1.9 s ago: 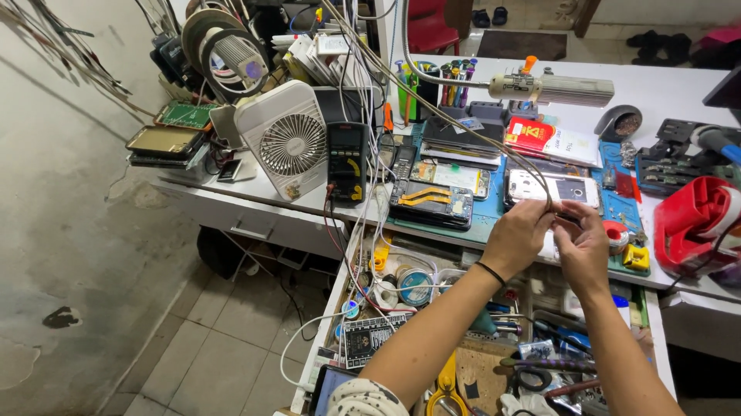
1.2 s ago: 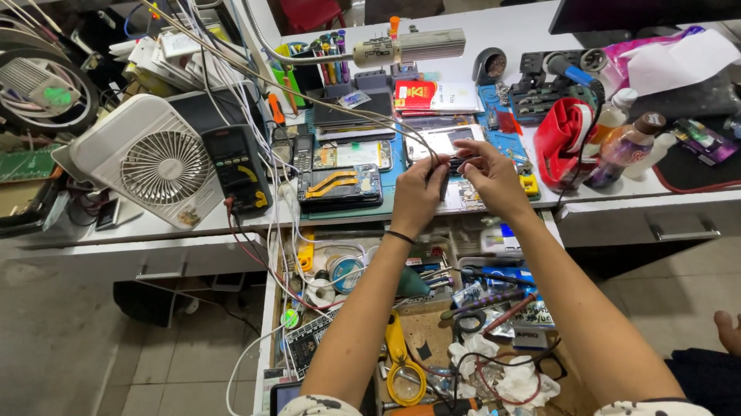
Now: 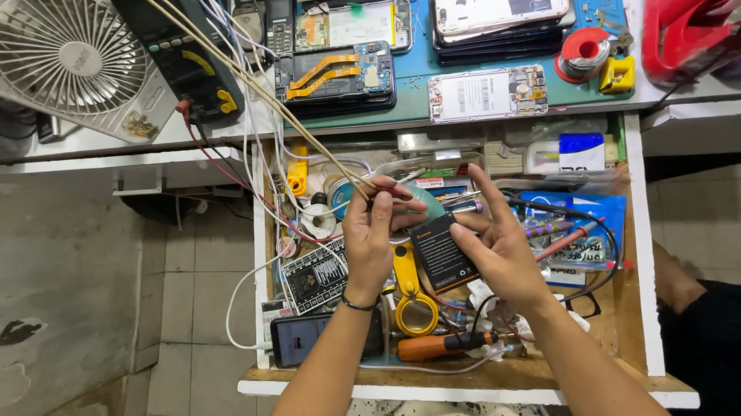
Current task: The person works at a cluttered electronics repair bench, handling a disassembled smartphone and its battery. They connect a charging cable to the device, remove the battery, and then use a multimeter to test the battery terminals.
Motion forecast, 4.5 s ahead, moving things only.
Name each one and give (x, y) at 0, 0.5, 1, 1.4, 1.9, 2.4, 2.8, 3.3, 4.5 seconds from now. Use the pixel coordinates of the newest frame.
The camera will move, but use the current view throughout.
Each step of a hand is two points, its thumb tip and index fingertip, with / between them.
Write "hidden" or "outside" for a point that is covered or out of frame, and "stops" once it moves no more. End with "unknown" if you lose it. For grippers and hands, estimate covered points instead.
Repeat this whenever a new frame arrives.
black phone battery: (446, 252) (496, 230) (488, 244) (490, 259) (486, 249) (475, 247) (466, 253) (450, 250) (478, 52)
test lead with red clip: (353, 177) (350, 167) (353, 163) (354, 167) (363, 172) (375, 177) (390, 184) (397, 188) outside
test lead with black clip: (350, 181) (347, 172) (349, 170) (349, 174) (358, 181) (368, 187) (380, 190) (385, 192) outside
left hand: (384, 192)/(396, 182) (373, 183)/(385, 175) (380, 182)/(392, 175) (379, 184)/(391, 173) (391, 192)/(398, 173) (402, 195)/(408, 177) (411, 199)/(414, 177) (413, 208)/(424, 184) (456, 20)/(472, 2)
right hand: (459, 232)/(465, 179) (512, 185)/(434, 183) (520, 241)/(428, 195) (522, 273)/(438, 218) (514, 250)/(435, 204) (491, 245)/(444, 205) (473, 214)/(441, 221) (440, 236)/(426, 229) (470, 63)/(462, 48)

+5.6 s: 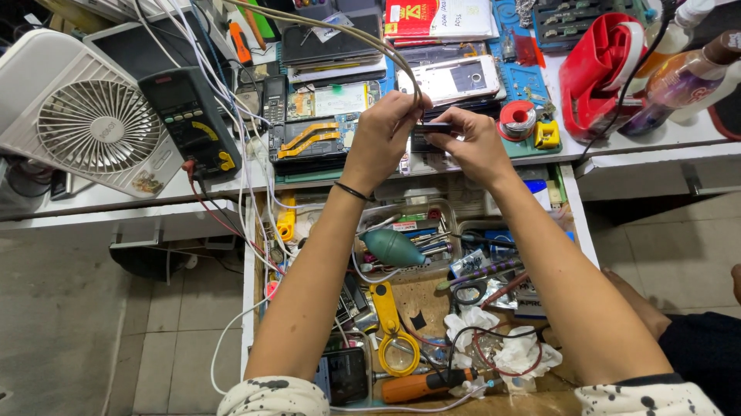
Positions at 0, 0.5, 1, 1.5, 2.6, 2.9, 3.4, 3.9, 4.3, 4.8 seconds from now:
black phone battery: (438, 128) (437, 128) (424, 132) (434, 135) (425, 138) stops
test lead with red clip: (415, 83) (413, 88) (402, 93) (409, 94) (436, 93) stops
test lead with black clip: (412, 90) (396, 88) (391, 92) (397, 94) (378, 108) (385, 107) (386, 104) (389, 104) (394, 98) (369, 108)
left hand: (418, 110)/(432, 103) (420, 116)/(431, 115) (420, 117)/(430, 105) (432, 121)/(439, 109) (411, 123)/(414, 106) (415, 123)/(420, 115) (416, 121)/(422, 115) (417, 118)/(420, 118) (419, 115)/(419, 122) (398, 117)/(406, 113)
right hand: (425, 140)/(425, 128) (427, 139)/(424, 122) (416, 122)/(421, 104) (424, 124)/(428, 115) (423, 117)/(427, 121) stops

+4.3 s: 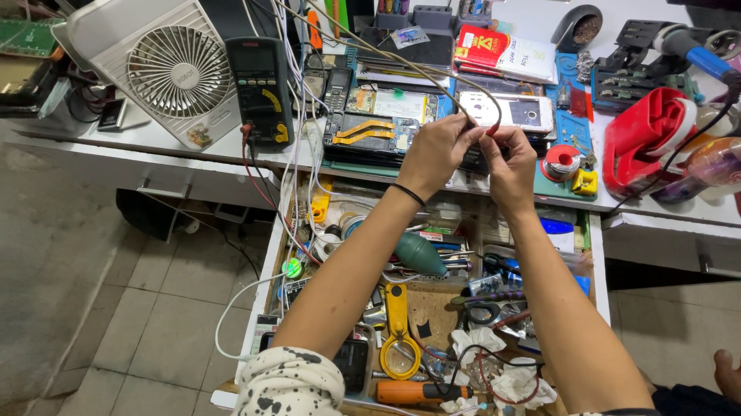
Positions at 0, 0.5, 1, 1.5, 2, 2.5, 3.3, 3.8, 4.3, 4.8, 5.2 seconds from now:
test lead with black clip: (461, 109) (435, 112) (424, 113) (477, 102) (471, 107) (471, 106) (470, 108) (465, 109) (459, 110) stops
left hand: (481, 129)/(476, 137) (462, 127)/(468, 125) (442, 129)/(454, 132) (494, 129)/(495, 123) (489, 132)/(494, 124) (491, 130)/(493, 122) (494, 139)/(496, 128) (492, 142)/(493, 130) (486, 145)/(485, 133) (488, 145)/(488, 135) (486, 151)/(487, 136)
right hand: (479, 134)/(484, 137) (478, 134)/(483, 137) (482, 133)/(486, 139) (479, 136)/(483, 142) (478, 137)/(482, 137) (479, 148)/(493, 133) (491, 131)/(490, 118) (496, 129)/(492, 124) stops

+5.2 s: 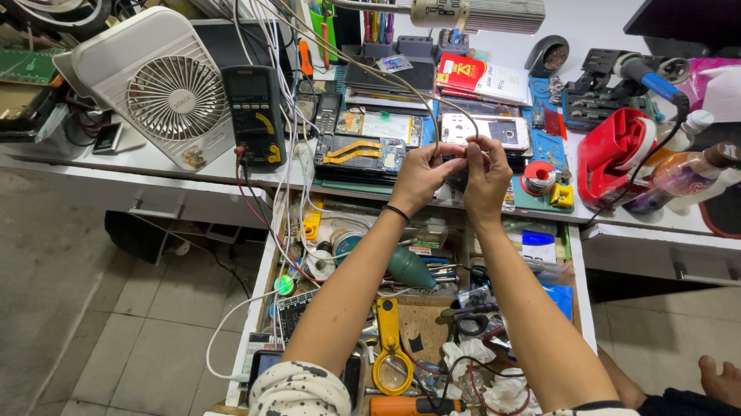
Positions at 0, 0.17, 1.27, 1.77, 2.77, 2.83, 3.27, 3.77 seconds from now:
test lead with red clip: (475, 125) (474, 124) (472, 124) (459, 126) (464, 127) (464, 128) (469, 128) (474, 128)

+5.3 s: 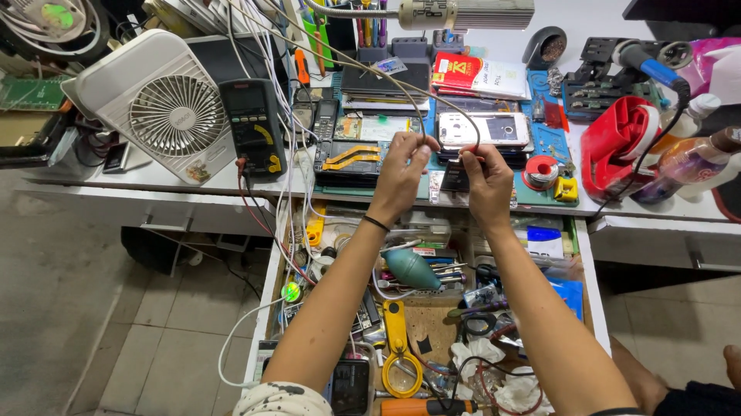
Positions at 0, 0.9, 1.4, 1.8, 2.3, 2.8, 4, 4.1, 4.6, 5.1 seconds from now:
test lead with black clip: (421, 122) (416, 140) (433, 136) (440, 137) (439, 136) (437, 137) (435, 134) stops
left hand: (426, 146)/(438, 147) (439, 156)/(438, 143) (451, 160)/(454, 145) (454, 159)/(461, 145) (454, 159)/(460, 146) (453, 160)/(458, 149) (447, 160)/(450, 152) stops

